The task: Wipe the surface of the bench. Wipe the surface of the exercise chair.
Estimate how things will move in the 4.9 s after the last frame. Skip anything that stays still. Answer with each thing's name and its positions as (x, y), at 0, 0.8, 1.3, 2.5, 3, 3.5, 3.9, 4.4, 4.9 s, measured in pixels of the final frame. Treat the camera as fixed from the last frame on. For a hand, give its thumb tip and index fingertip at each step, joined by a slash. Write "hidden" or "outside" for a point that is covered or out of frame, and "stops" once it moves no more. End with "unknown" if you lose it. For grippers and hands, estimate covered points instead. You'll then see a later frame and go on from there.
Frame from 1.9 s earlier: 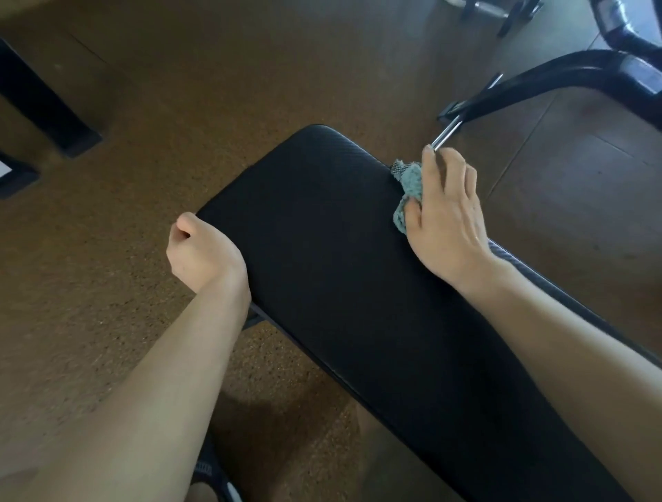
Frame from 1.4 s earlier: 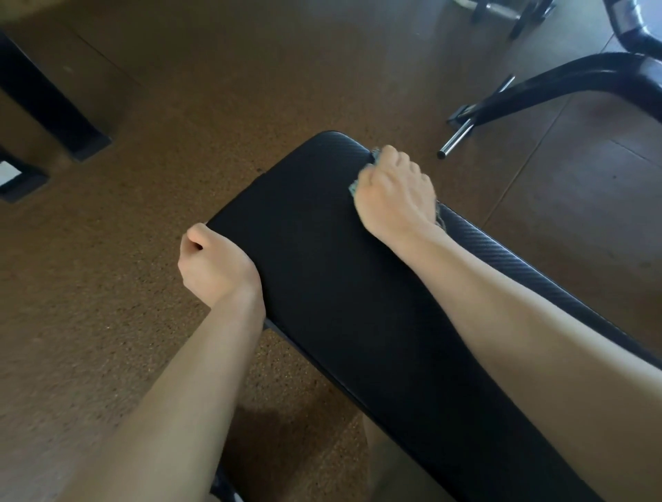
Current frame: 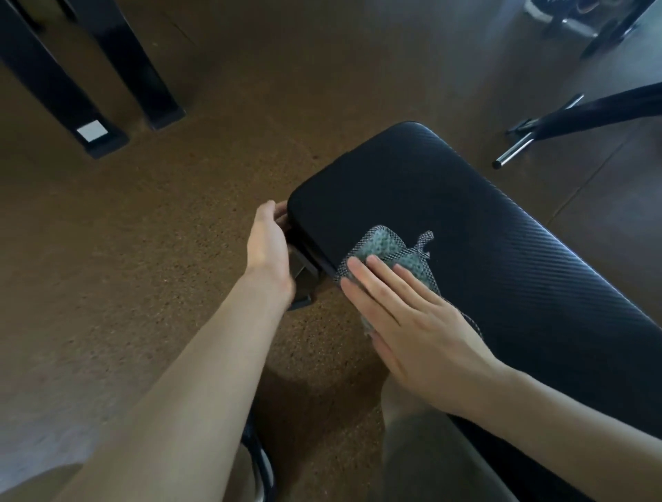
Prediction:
green-gray mesh cleaning cloth: (391, 264) (339, 240) (445, 186) (495, 204) (413, 124) (310, 226) (359, 296) (345, 161) hidden
left hand: (276, 204)/(302, 203) (257, 217)/(297, 215) (285, 210)/(316, 214) (293, 218)/(318, 214) (252, 218)/(292, 218) (237, 226)/(282, 225) (243, 223)/(284, 227) (371, 38)/(332, 103) unknown
right hand: (376, 327)/(353, 276) (337, 292)/(306, 257) (444, 186)/(451, 153) (506, 204)/(514, 198) (355, 133)/(355, 146) (291, 292)/(304, 281) (353, 354)/(379, 367) (356, 20)/(287, 65) unknown

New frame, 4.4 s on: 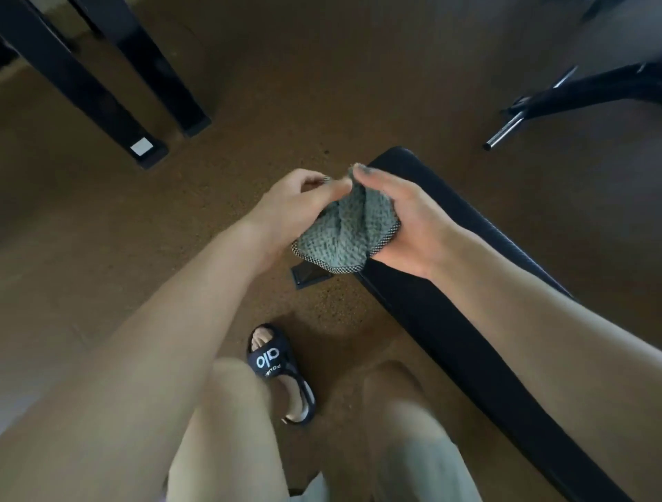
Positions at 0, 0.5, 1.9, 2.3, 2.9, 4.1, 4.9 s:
green-gray mesh cleaning cloth: (346, 230) (480, 32) hidden outside outside outside outside
left hand: (354, 179)/(339, 187) outside unknown
right hand: (347, 178)/(318, 194) outside unknown

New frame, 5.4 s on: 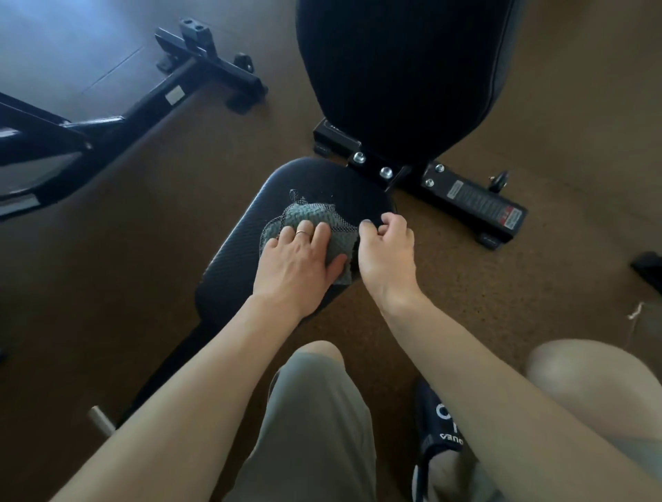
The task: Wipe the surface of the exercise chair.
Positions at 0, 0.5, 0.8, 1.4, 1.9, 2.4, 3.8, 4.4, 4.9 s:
green-gray mesh cleaning cloth: (310, 233) (291, 255) (302, 224) (313, 202) (306, 236) (322, 186) (287, 203) (328, 170) (282, 172)
left hand: (342, 252)/(320, 237) (329, 274)/(303, 255) (338, 236)/(315, 219) (343, 211)/(319, 198) (337, 251)/(316, 232) (344, 202)/(330, 173) (308, 216)/(297, 183) (337, 167)/(330, 154) (273, 169)/(272, 179)
right hand: (369, 219)/(386, 209) (345, 236)/(351, 224) (347, 234)/(348, 231) (358, 239)/(354, 228) (390, 251)/(374, 203) (386, 261)/(372, 201) (375, 269)/(374, 195) (360, 271)/(372, 195) (364, 271)/(370, 194)

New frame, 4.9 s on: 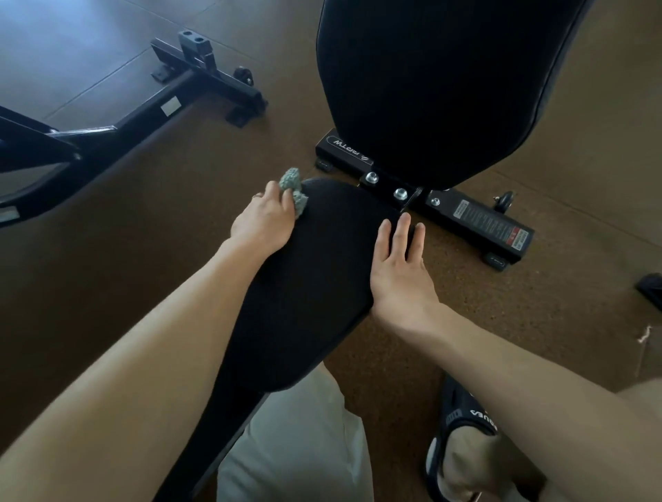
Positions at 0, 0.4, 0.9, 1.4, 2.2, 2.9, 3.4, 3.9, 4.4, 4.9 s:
green-gray mesh cleaning cloth: (293, 193) (246, 260) (226, 316) (309, 281) (359, 257) (387, 221) (366, 222) (260, 240) (248, 331) (337, 267)
left hand: (284, 189)/(282, 199) (236, 259)/(233, 273) (230, 328)/(207, 322) (336, 296)/(324, 256) (390, 282)/(375, 232) (425, 238)/(410, 208) (382, 227)/(386, 208) (250, 237)/(247, 259) (254, 356)/(252, 321) (378, 296)/(384, 252)
right hand: (381, 299)/(389, 218) (391, 298)/(389, 216) (397, 294)/(390, 217) (381, 295)/(389, 218) (423, 266)/(409, 243) (453, 219)/(417, 225) (420, 197)/(401, 206) (377, 214)/(401, 198) (366, 219)/(399, 199) (368, 214)/(398, 199)

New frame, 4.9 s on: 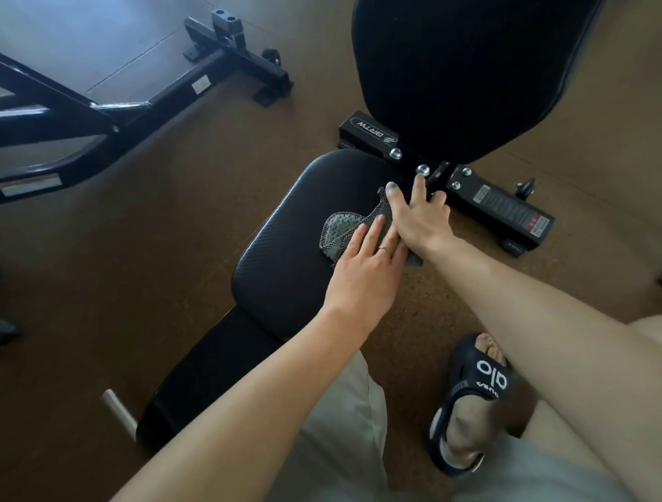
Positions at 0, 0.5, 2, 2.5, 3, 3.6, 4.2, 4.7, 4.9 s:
green-gray mesh cleaning cloth: (358, 232) (307, 285) (403, 205) (417, 177) outside outside outside outside outside
left hand: (396, 261)/(404, 220) (325, 317)/(335, 273) (439, 212)/(434, 179) (427, 153)/(424, 171) outside outside outside outside unknown
right hand: (391, 185)/(420, 174) (392, 187)/(417, 175) (476, 166)/(508, 141) (492, 111)/(524, 76) (509, 129)/(519, 85) outside outside outside outside

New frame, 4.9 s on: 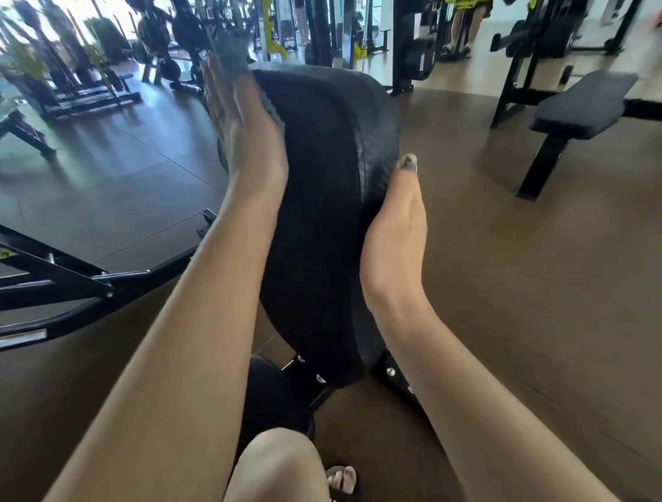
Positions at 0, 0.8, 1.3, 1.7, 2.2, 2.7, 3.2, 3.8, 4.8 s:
green-gray mesh cleaning cloth: (244, 88) (343, 106) (333, 109) (271, 91) (254, 91) (277, 114) (295, 167) (266, 171) (258, 191)
left hand: (235, 69)/(210, 56) (348, 117)/(361, 95) (334, 122)/(341, 87) (259, 89)/(255, 55) (241, 94)/(239, 61) (268, 115)/(261, 74) (304, 181)/(280, 129) (267, 166)/(240, 129) (262, 198)/(237, 162)
right hand: (407, 165)/(381, 185) (419, 122)/(361, 137) (411, 136)/(357, 156) (416, 134)/(357, 156) (404, 162)/(373, 188) (393, 166)/(374, 151) (398, 173)/(378, 158) (394, 174)/(373, 167) (396, 181)/(375, 169)

